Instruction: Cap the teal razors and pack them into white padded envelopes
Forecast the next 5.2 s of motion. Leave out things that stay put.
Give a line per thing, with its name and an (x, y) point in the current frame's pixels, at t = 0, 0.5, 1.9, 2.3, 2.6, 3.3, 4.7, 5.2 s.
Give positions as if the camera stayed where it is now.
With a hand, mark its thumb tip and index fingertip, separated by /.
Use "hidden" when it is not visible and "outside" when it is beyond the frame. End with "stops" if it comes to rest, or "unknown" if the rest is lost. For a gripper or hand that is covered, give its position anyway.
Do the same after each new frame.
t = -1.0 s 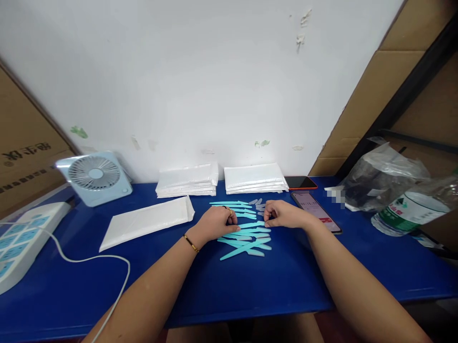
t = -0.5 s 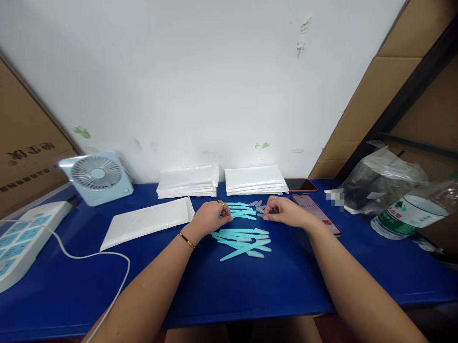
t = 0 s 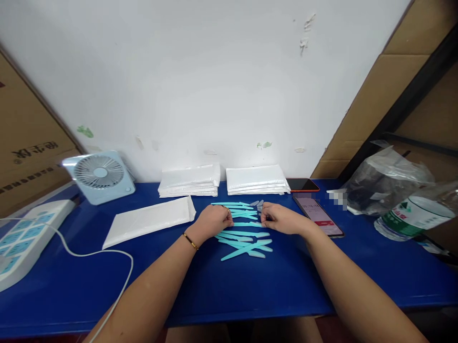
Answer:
left hand: (232, 223)/(228, 224) (239, 233)/(234, 229) (246, 239)/(238, 234) (234, 222)/(231, 220) (238, 241)/(235, 238) (238, 238)/(234, 237) (237, 210)/(237, 212) (245, 243)/(240, 218)
right hand: (263, 224)/(264, 226) (260, 237)/(264, 234) (267, 245)/(265, 238) (265, 217)/(268, 218) (263, 235)/(265, 232) (261, 219)/(260, 222) (255, 209)/(253, 208) (259, 198)/(259, 198)

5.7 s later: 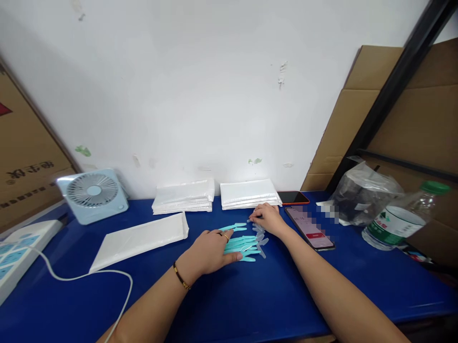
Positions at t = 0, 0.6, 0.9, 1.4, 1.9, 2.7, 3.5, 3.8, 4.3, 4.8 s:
left hand: (243, 256)/(236, 232) (240, 251)/(236, 227) (240, 249)/(239, 229) (240, 252)/(241, 231) (239, 250)/(240, 232) (243, 256)/(245, 235) (240, 254)/(241, 231) (237, 250)/(241, 227) (231, 239)/(230, 241) (226, 234)/(227, 236)
right hand: (251, 218)/(249, 219) (249, 225)/(245, 226) (252, 221)/(249, 221) (257, 226)/(256, 227) (248, 226)/(248, 229) (258, 228)/(257, 229) (257, 225)/(258, 228) (248, 225)/(248, 228) (262, 237)/(260, 238) (260, 230)/(257, 229)

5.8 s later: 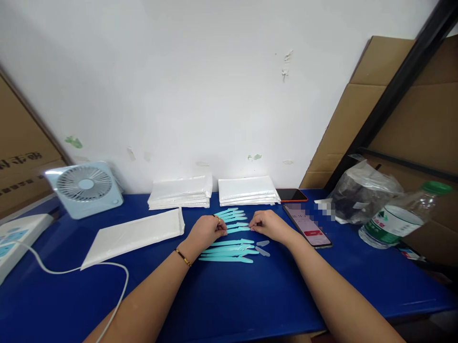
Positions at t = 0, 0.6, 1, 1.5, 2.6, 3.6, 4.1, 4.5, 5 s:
teal razor: hidden hidden hidden hidden (228, 250) (233, 244) (232, 239) (235, 238) (235, 232)
teal razor: hidden hidden (229, 246) (229, 246) (234, 236) (234, 228) (234, 228) (234, 228) hidden
teal razor: (231, 242) (234, 242) (234, 235) (232, 226) (232, 226) hidden hidden hidden hidden
clear plastic razor cap: hidden hidden hidden hidden hidden (268, 231) (262, 234) (249, 236) hidden
left hand: (226, 232)/(225, 233) (230, 244)/(228, 240) (228, 236)/(226, 239) (226, 228)/(226, 225) (226, 239)/(223, 240) (226, 245)/(226, 246) (225, 237)/(227, 240) (230, 242)/(229, 241) (232, 238)/(230, 236)
right hand: (253, 228)/(250, 231) (269, 247)/(263, 241) (256, 235)/(255, 236) (252, 227)/(250, 225) (261, 236)/(259, 236) (273, 235)/(272, 232) (268, 238)/(268, 235) (254, 240)/(255, 237) (263, 219)/(258, 220)

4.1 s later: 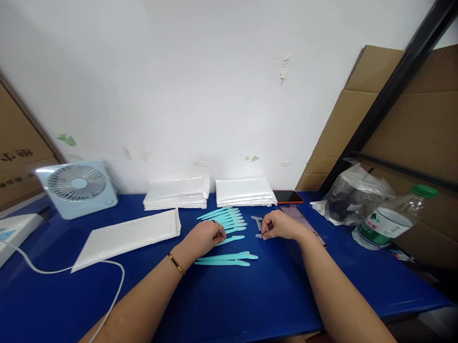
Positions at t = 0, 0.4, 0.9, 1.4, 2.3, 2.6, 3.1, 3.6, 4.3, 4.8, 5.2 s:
teal razor: hidden hidden hidden (231, 253) (227, 236) stops
clear plastic razor cap: hidden hidden hidden hidden hidden hidden (267, 226) (262, 229) (259, 237) (257, 240) (252, 239)
clear plastic razor cap: hidden hidden hidden (257, 228) (253, 236) (248, 238) hidden hidden hidden hidden hidden
clear plastic razor cap: (259, 235) (246, 237) hidden hidden hidden hidden hidden hidden hidden hidden hidden
left hand: (222, 238)/(223, 242) (226, 243)/(226, 243) (228, 240)/(227, 238) (226, 251)/(226, 256) (218, 241)/(217, 242) (222, 243)/(221, 243) (223, 239)/(222, 237) (223, 252)/(222, 250) (221, 247)/(221, 250) (222, 240)/(222, 246) (223, 248)/(223, 247)
right hand: (264, 240)/(264, 236) (251, 242)/(251, 239) (260, 220)/(254, 221) (260, 228)/(257, 230) (261, 236)/(260, 237) (254, 240)/(255, 239) (267, 218)/(261, 218) (266, 230)/(264, 227) (266, 239)/(265, 237) (263, 243)/(264, 241) (257, 244)/(256, 242)

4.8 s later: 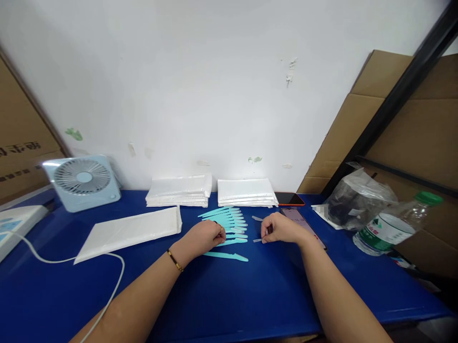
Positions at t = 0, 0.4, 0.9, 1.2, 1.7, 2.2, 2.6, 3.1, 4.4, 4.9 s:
bunch of teal razors: (230, 223) (230, 223) (230, 223) (230, 223) (230, 223) (232, 227) (232, 228) (236, 233) (235, 247) (244, 255)
teal razor: (224, 255) (224, 255) (224, 255) (227, 256) (237, 249) (236, 247) hidden hidden hidden hidden
clear plastic razor cap: (257, 218) (257, 218) (256, 218) (256, 218) (248, 248) hidden hidden hidden hidden hidden
clear plastic razor cap: (258, 240) (253, 239) (245, 238) hidden hidden hidden hidden hidden hidden hidden
left hand: (223, 239)/(222, 245) (224, 247)/(223, 246) (227, 243)/(226, 243) (227, 263)/(227, 252) (233, 254)/(230, 252) (236, 256)/(232, 217) (230, 250)/(225, 212) (228, 237)/(230, 231) (227, 244)/(224, 242) (228, 229)/(239, 214)
right hand: (264, 244)/(264, 241) (257, 245)/(257, 242) (249, 233)/(246, 232) (262, 220)/(260, 218) (255, 251)/(253, 249) (252, 254)/(247, 233) (256, 254)/(245, 214) (233, 241)/(232, 226) (245, 245)/(240, 240) (232, 262)/(244, 260)

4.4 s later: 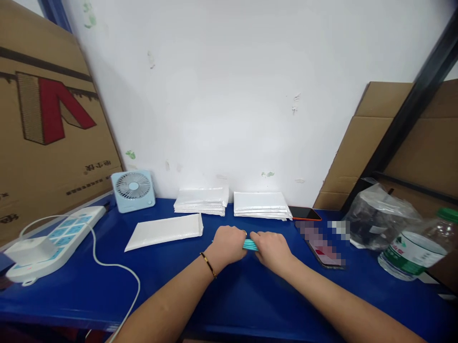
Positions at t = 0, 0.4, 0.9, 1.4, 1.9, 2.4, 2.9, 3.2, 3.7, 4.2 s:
bunch of teal razors: (250, 245) (257, 246) (251, 230) (260, 237) (252, 237) (254, 232) (261, 230) (255, 232) (256, 237) (253, 239)
white padded envelope: (165, 230) (165, 230) (165, 230) (165, 230) (165, 230) (179, 231) (214, 232) (211, 233) stops
left hand: (243, 246)/(240, 244) (244, 229)/(253, 218) (265, 224)/(262, 211) (272, 231)/(265, 242) (244, 251)/(236, 214) (202, 243)/(206, 225) (232, 241)/(236, 224) (234, 241)/(236, 224) (231, 252)/(240, 221) (227, 254)/(240, 222)
right hand: (259, 250)/(254, 244) (247, 260)/(258, 260) (237, 252)/(237, 246) (243, 244)/(242, 241) (248, 250)/(252, 252) (251, 241)/(253, 242) (276, 234)/(271, 231) (273, 232)/(269, 230) (273, 246)/(268, 244) (274, 248)/(270, 249)

